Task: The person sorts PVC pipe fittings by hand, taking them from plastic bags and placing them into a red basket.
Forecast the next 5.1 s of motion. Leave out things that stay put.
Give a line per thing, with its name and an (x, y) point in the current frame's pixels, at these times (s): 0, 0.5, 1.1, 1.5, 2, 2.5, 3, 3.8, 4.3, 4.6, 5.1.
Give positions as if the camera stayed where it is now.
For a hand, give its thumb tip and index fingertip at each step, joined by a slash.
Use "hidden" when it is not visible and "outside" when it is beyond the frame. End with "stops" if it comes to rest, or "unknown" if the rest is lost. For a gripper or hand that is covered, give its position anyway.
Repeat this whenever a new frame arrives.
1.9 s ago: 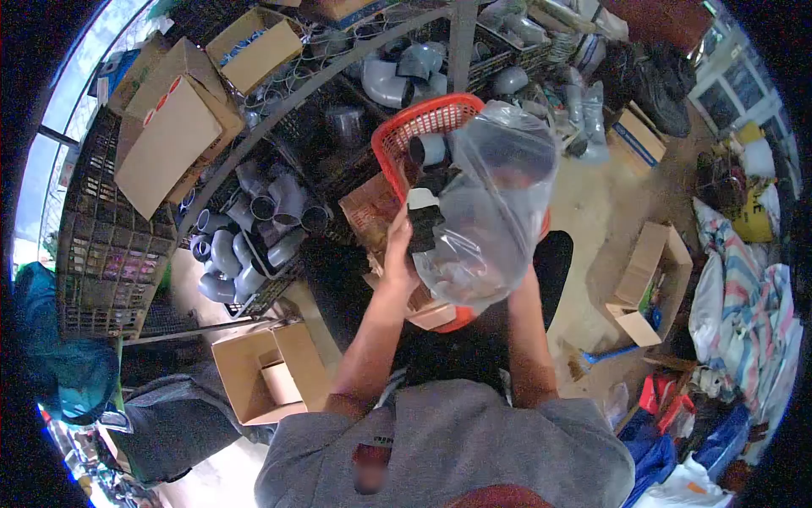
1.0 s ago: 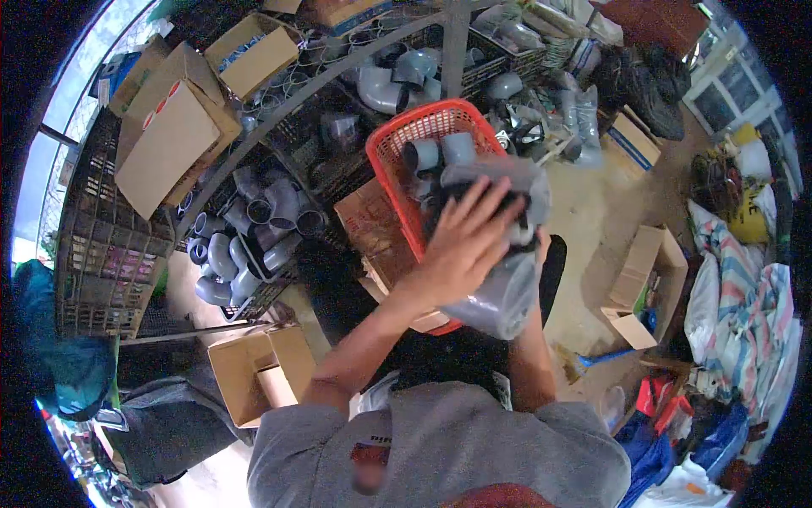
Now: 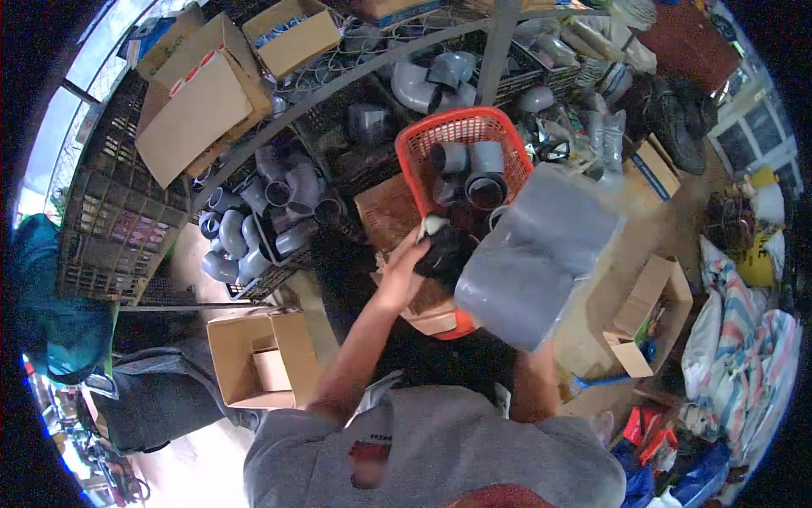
clear bag of gray PVC fittings: (539, 258) (537, 214) (448, 172) (439, 156) stops
clear bag of gray PVC fittings: (369, 123) (369, 123) (369, 123) (369, 123) (381, 111) (373, 108) (352, 123) (490, 236) (500, 246) (480, 271) (468, 280)
black wiping cloth: (443, 251) (413, 266) (375, 297) hidden hidden hidden hidden (442, 322) (499, 282) (495, 197) (486, 204)
left hand: (426, 238)/(444, 222) (387, 259)/(401, 252) (346, 282)/(363, 275) (347, 190)/(345, 183) (381, 130)/(372, 111) (368, 131)/(364, 123) (332, 172)/(330, 161) (427, 293)/(419, 273) (511, 279)/(516, 234) (504, 163)/(515, 136) (503, 201)/(516, 183)
right hand: (575, 266)/(555, 233) (579, 208)/(569, 189) (420, 161)/(462, 122) (583, 205)/(607, 195) (560, 358)/(568, 360) (563, 330)/(566, 325) (572, 244)/(580, 228) (515, 244)/(474, 221) (559, 241)/(514, 201) (542, 261)/(494, 220) (519, 273)/(484, 231)

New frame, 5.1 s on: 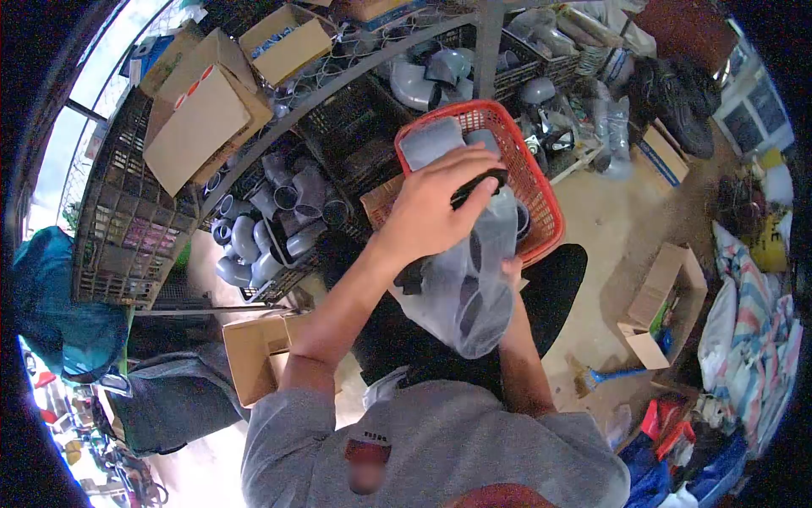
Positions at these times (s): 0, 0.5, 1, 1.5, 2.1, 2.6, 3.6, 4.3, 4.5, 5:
clear bag of gray PVC fittings: (463, 269) (487, 261) (487, 252) (509, 242) (516, 230) (508, 221) (486, 214) (465, 130) (479, 153) (488, 204)
black wiping cloth: (472, 190) (464, 187) (460, 176) (465, 189) (471, 204) (508, 215) (464, 230) (460, 221) (458, 217) (454, 208)
left hand: (489, 186)/(500, 168) (461, 183)/(472, 173) (452, 178)/(468, 171) (461, 163)/(462, 154) (467, 223)/(483, 206) (502, 270)/(524, 244) (489, 298)/(492, 256) (365, 229)/(401, 177) (359, 227)/(417, 189) (467, 260)/(464, 187)
right hand: (516, 261)/(481, 221) (523, 287)/(492, 245) (509, 283)/(507, 229) (552, 277)/(529, 226) (566, 248)/(540, 196) (559, 250)/(529, 212) (550, 231)/(527, 193) (573, 210)/(595, 167) (566, 196)/(553, 157) (522, 223)/(520, 191)

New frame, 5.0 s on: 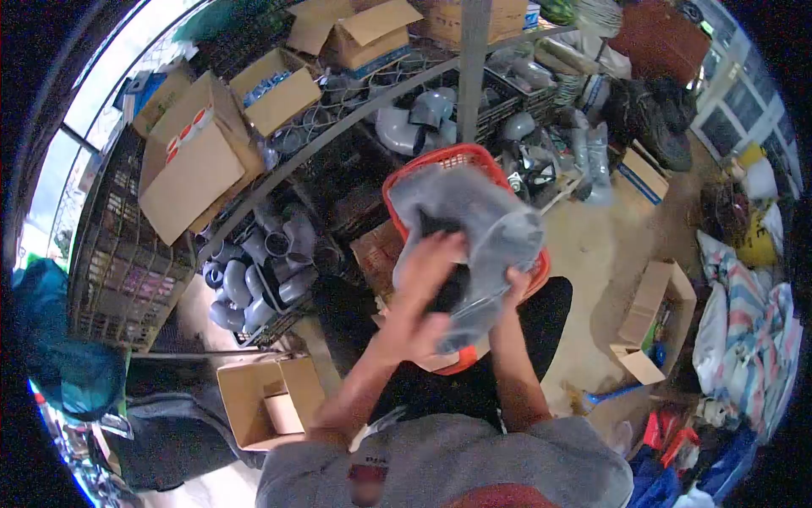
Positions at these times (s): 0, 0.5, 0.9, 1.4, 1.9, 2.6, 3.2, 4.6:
clear bag of gray PVC fittings: (476, 254) (480, 293) (468, 314) (439, 305) (444, 307) (501, 251) (522, 209) (477, 174)
black wiping cloth: (447, 269) (453, 280) (451, 278) (421, 243) (421, 241) (479, 307) (447, 337) (443, 265)
left hand: (460, 316)/(455, 248) (475, 263)/(492, 252) (478, 282)/(487, 279) (446, 257)/(453, 250) (441, 256)/(454, 251) (486, 322)/(508, 292) (451, 343)/(463, 324) (392, 218)/(383, 199)
right hand: (509, 269)/(505, 237) (509, 308)/(485, 271) (495, 321)/(484, 255) (462, 338)/(484, 240) (471, 339)/(501, 234) (552, 261)/(515, 233) (546, 197)/(544, 190) (452, 254)/(455, 251)

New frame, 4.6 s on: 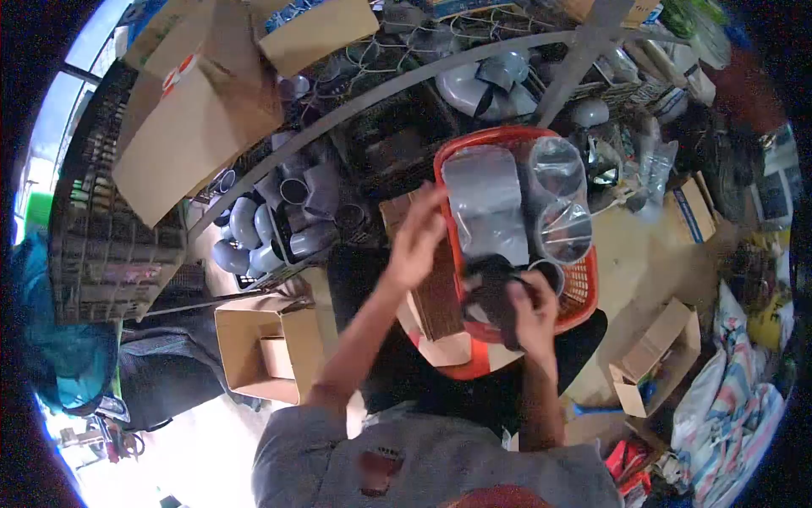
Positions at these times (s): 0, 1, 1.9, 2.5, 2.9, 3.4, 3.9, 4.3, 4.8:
dusty labeled bag of PVC fittings: (393, 150) (410, 135) (412, 144) (538, 358) (583, 326) (572, 335) (561, 336) (568, 341) (554, 405)
black wiping cloth: (495, 295) (565, 346) (558, 297) hidden hidden hidden (542, 380) (535, 380) (585, 320)
left hand: (448, 224)/(441, 193) (400, 166)/(394, 132) (385, 176)/(362, 110) (501, 354)/(489, 228) (446, 299)/(433, 246) (484, 330)/(486, 295) (516, 417)/(551, 384) (508, 409)/(556, 400) (563, 350)/(598, 321)
right hand: (510, 287)/(513, 282) (583, 321)/(574, 324) (539, 308)/(572, 273) (519, 343)/(532, 280) (610, 330)/(601, 291) (605, 326)/(598, 289) (594, 323)/(586, 288) (599, 344)/(602, 297) (598, 372)/(595, 301)

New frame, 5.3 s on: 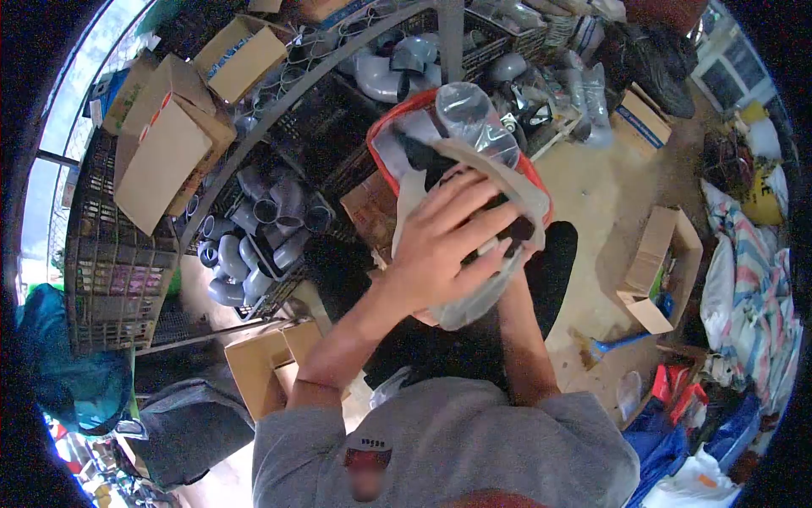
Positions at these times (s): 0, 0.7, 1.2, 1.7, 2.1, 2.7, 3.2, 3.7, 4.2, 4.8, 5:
dusty labeled bag of PVC fittings: (469, 231) (507, 217) (508, 217) (501, 219) (487, 221) (493, 229) (503, 225) (500, 234) (476, 264) (440, 251) (454, 249)
black wiping cloth: (469, 197) (460, 227) (478, 232) (465, 243) (453, 215) (412, 193) (401, 210) (455, 240) (458, 243) (419, 184) (462, 267)
left hand: (497, 238)/(515, 202) (459, 260)/(465, 222) (477, 252)/(476, 205) (461, 259)/(480, 241) (443, 228)/(466, 210) (401, 201)/(424, 183) (391, 221)/(417, 196) (434, 255)/(465, 233) (467, 238)/(491, 215) (411, 199)/(436, 179) (428, 282)/(458, 261)
right hand: (512, 230)/(494, 189) (561, 227)/(532, 185) (559, 231)/(531, 189) (561, 230)/(528, 182) (557, 226)/(515, 180) (555, 230)/(516, 189) (549, 228)/(522, 196) (559, 235)/(528, 192) (505, 252)/(483, 215) (466, 296)/(500, 186) (491, 289)/(514, 181)

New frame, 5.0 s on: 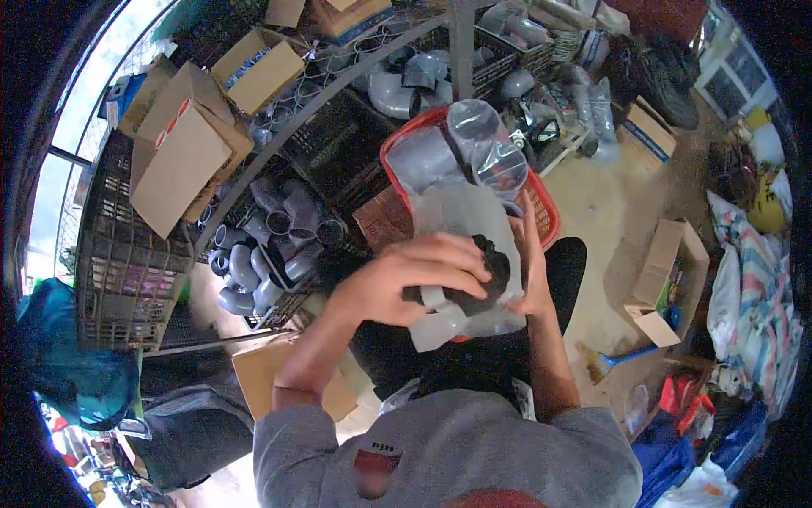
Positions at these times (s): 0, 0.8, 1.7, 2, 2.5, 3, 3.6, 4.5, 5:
dusty labeled bag of PVC fittings: (467, 260) (491, 259) (456, 254) (455, 254) (483, 215) (496, 236) (470, 196) (463, 198) (481, 224)
black wiping cloth: (476, 276) (491, 228) (450, 231) (449, 232) (484, 236) (428, 269) (462, 262) (405, 239) (377, 228)
left hand: (444, 290)/(472, 270) (462, 253)/(491, 238) (457, 237)/(480, 216) (456, 242)/(472, 217) (463, 258)/(487, 223) (403, 261)/(423, 241) (452, 276)/(464, 235) (431, 256)/(407, 192) (359, 200)/(359, 188)
right hand: (503, 298)/(523, 196) (536, 277)/(524, 187) (469, 290)/(501, 182) (467, 292)/(493, 188) (528, 206)/(500, 186) (537, 214)/(514, 192) (483, 218)/(537, 184) (557, 219)/(575, 185) (529, 223)/(511, 204)

